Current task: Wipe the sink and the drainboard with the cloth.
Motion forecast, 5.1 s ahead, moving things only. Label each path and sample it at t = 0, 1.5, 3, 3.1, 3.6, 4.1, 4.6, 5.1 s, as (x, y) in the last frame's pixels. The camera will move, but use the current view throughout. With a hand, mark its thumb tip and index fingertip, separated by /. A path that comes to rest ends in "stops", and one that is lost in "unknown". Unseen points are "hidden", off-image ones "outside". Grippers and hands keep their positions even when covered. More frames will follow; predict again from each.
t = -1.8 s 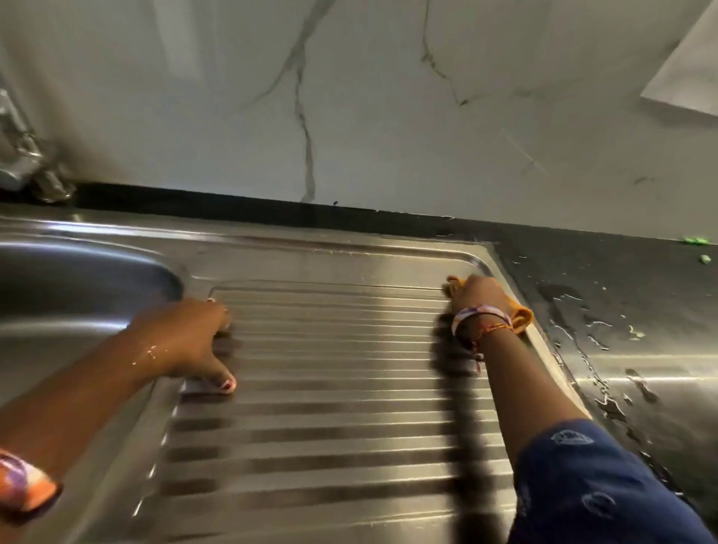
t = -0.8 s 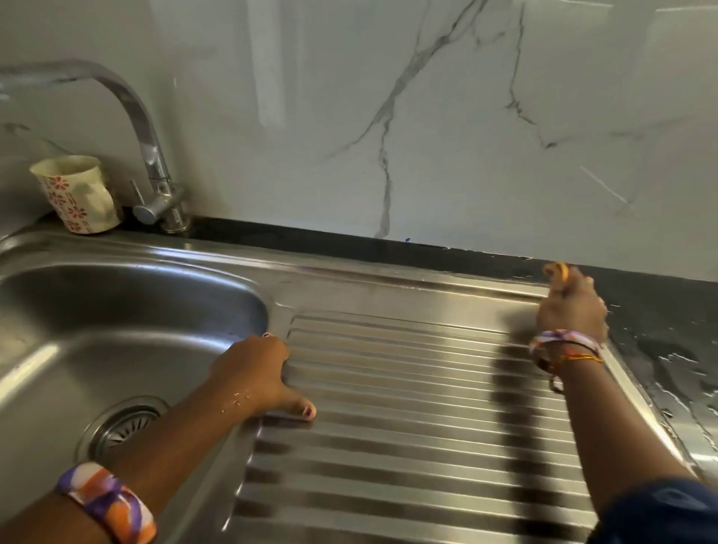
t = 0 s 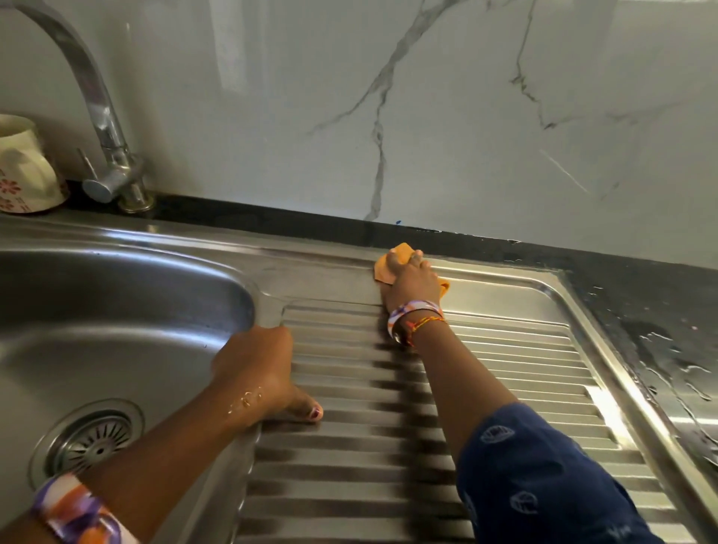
orange cloth: (404, 267) (282, 275) (237, 393) (226, 423) outside (165, 442) outside outside
left hand: (327, 406)/(288, 359) (285, 402)/(280, 366) outside outside outside outside outside outside
right hand: (391, 288)/(391, 248) (284, 280)/(278, 273) (239, 404)/(214, 422) (236, 437)/(207, 450) outside (196, 445)/(189, 387) outside outside

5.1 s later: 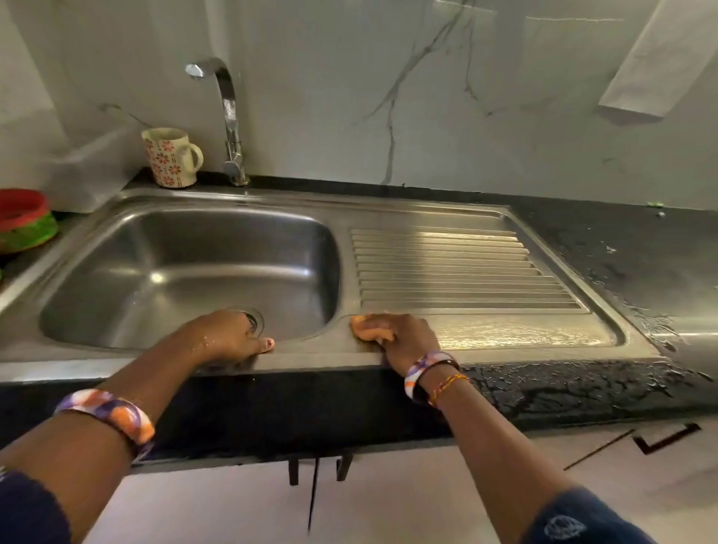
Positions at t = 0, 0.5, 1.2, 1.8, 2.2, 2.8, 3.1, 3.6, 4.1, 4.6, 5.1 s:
orange cloth: (372, 328) (461, 327) (575, 327) (415, 356) (259, 349) (569, 295) (576, 300) (479, 222) (351, 221) (335, 302) (331, 332)
left hand: (274, 339)/(243, 357) (242, 344)/(228, 353) (274, 341)/(272, 345) (256, 343)/(263, 344) (155, 349)/(169, 355) (338, 276)/(335, 273) (361, 255)/(350, 253) (352, 250)/(344, 247) (300, 268)/(287, 259) (216, 337)/(202, 338) (193, 354)/(191, 354)
right hand: (367, 334)/(349, 326) (262, 341)/(260, 338) (569, 333)/(557, 337) (381, 362)/(380, 323) (226, 360)/(216, 335) (550, 303)/(565, 297) (555, 293)/(574, 281) (455, 221)/(470, 209) (340, 233)/(326, 215) (323, 320)/(305, 309) (342, 327)/(327, 315)

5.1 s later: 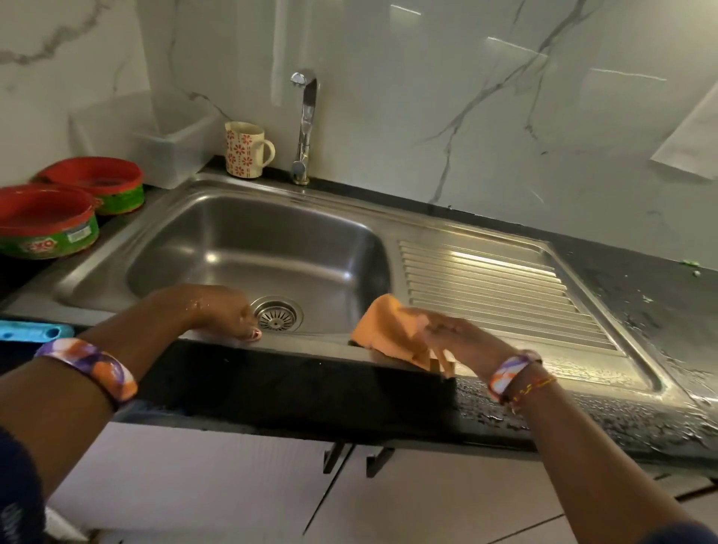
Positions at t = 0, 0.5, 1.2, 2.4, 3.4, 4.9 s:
orange cloth: (395, 332) (358, 331) (179, 293) (222, 320) (91, 277) (389, 223)
left hand: (263, 332)/(255, 332) (248, 334)/(235, 333) (151, 339)/(119, 328) (50, 304)/(68, 288) (38, 273)/(47, 272) (181, 225)/(171, 209)
right hand: (408, 328)/(391, 316) (327, 330)/(364, 337) (180, 297)/(168, 309) (187, 341)/(166, 318) (114, 286)/(77, 283) (373, 225)/(378, 217)

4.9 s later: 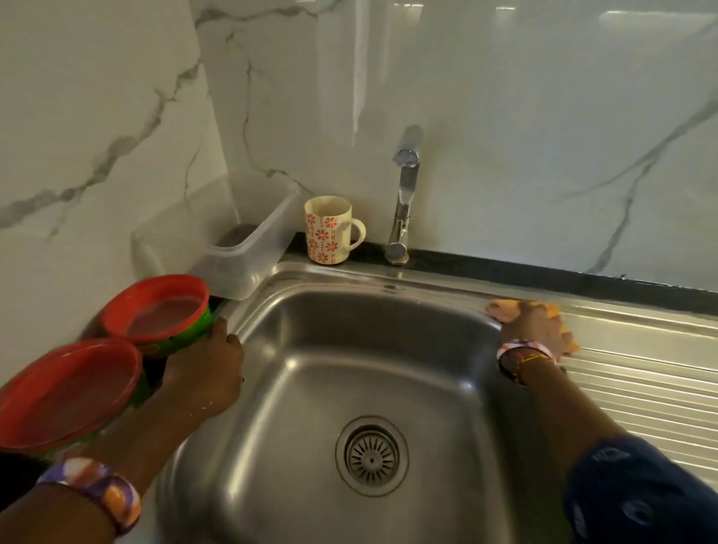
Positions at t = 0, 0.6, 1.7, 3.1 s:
orange cloth: (532, 320) (400, 291) (291, 274) outside
left hand: (251, 359)/(241, 333) (243, 347)/(243, 332) (230, 345)/(244, 333) (155, 481)/(159, 453)
right hand: (506, 323)/(512, 307) (379, 306)/(384, 270) (272, 281)/(274, 264) outside/(160, 539)

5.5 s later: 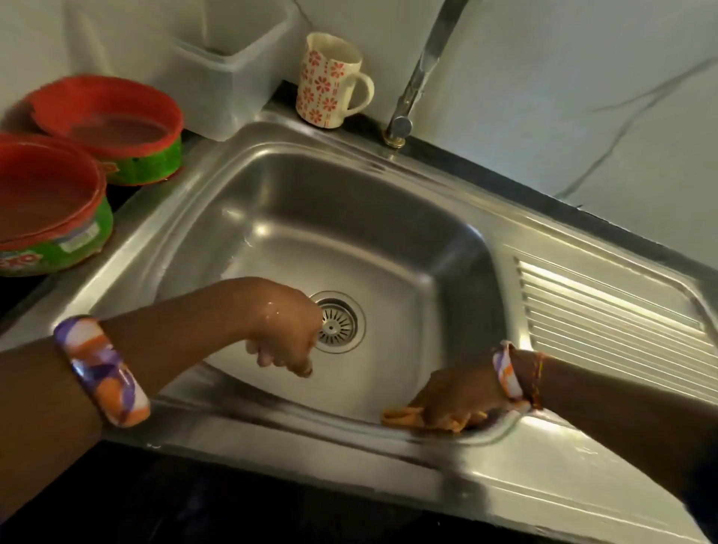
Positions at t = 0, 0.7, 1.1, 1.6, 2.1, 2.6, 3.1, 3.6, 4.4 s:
orange cloth: hidden hidden (452, 260) (403, 431) (192, 323) (241, 185) (173, 264) (244, 218) (254, 244)
left hand: (299, 363)/(283, 361) (382, 426)/(392, 425) (379, 421)/(390, 425) (271, 240)/(270, 220) (199, 177)/(219, 173) (202, 179)/(211, 178) (211, 159)/(219, 164) (216, 185)/(196, 191) (202, 210)/(219, 173)

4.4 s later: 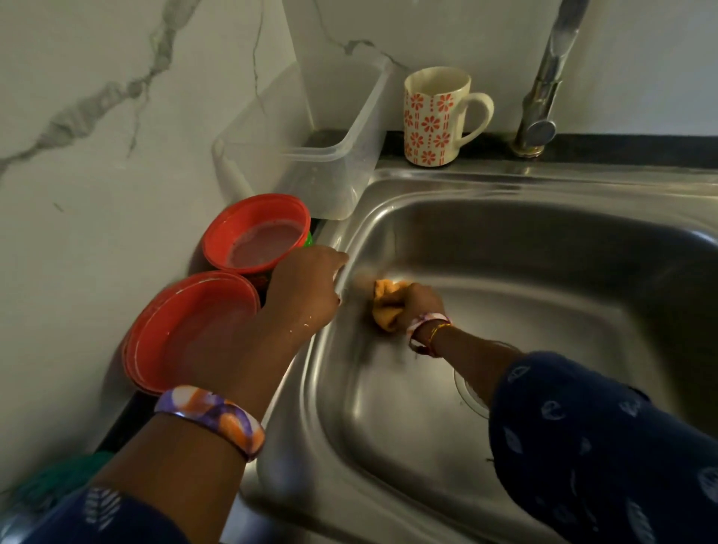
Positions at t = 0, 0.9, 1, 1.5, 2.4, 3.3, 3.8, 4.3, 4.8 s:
orange cloth: (388, 303) (350, 262) (359, 238) (546, 229) (433, 254) (403, 229) (643, 239) (548, 259) (403, 282)
left hand: (338, 293)/(346, 250) (339, 234)/(348, 259) (347, 241)/(350, 264) (356, 279)/(355, 248) (354, 264)/(363, 244) (353, 268)/(361, 232) (343, 271)/(349, 240) (328, 317)/(341, 286) (357, 293)/(353, 282)
right hand: (383, 314)/(379, 301) (352, 268)/(334, 258) (360, 246)/(345, 230) (572, 238)/(564, 236) (429, 261)/(431, 249) (449, 252)/(442, 249) (651, 272)/(632, 253) (551, 272)/(547, 254) (393, 289)/(400, 276)

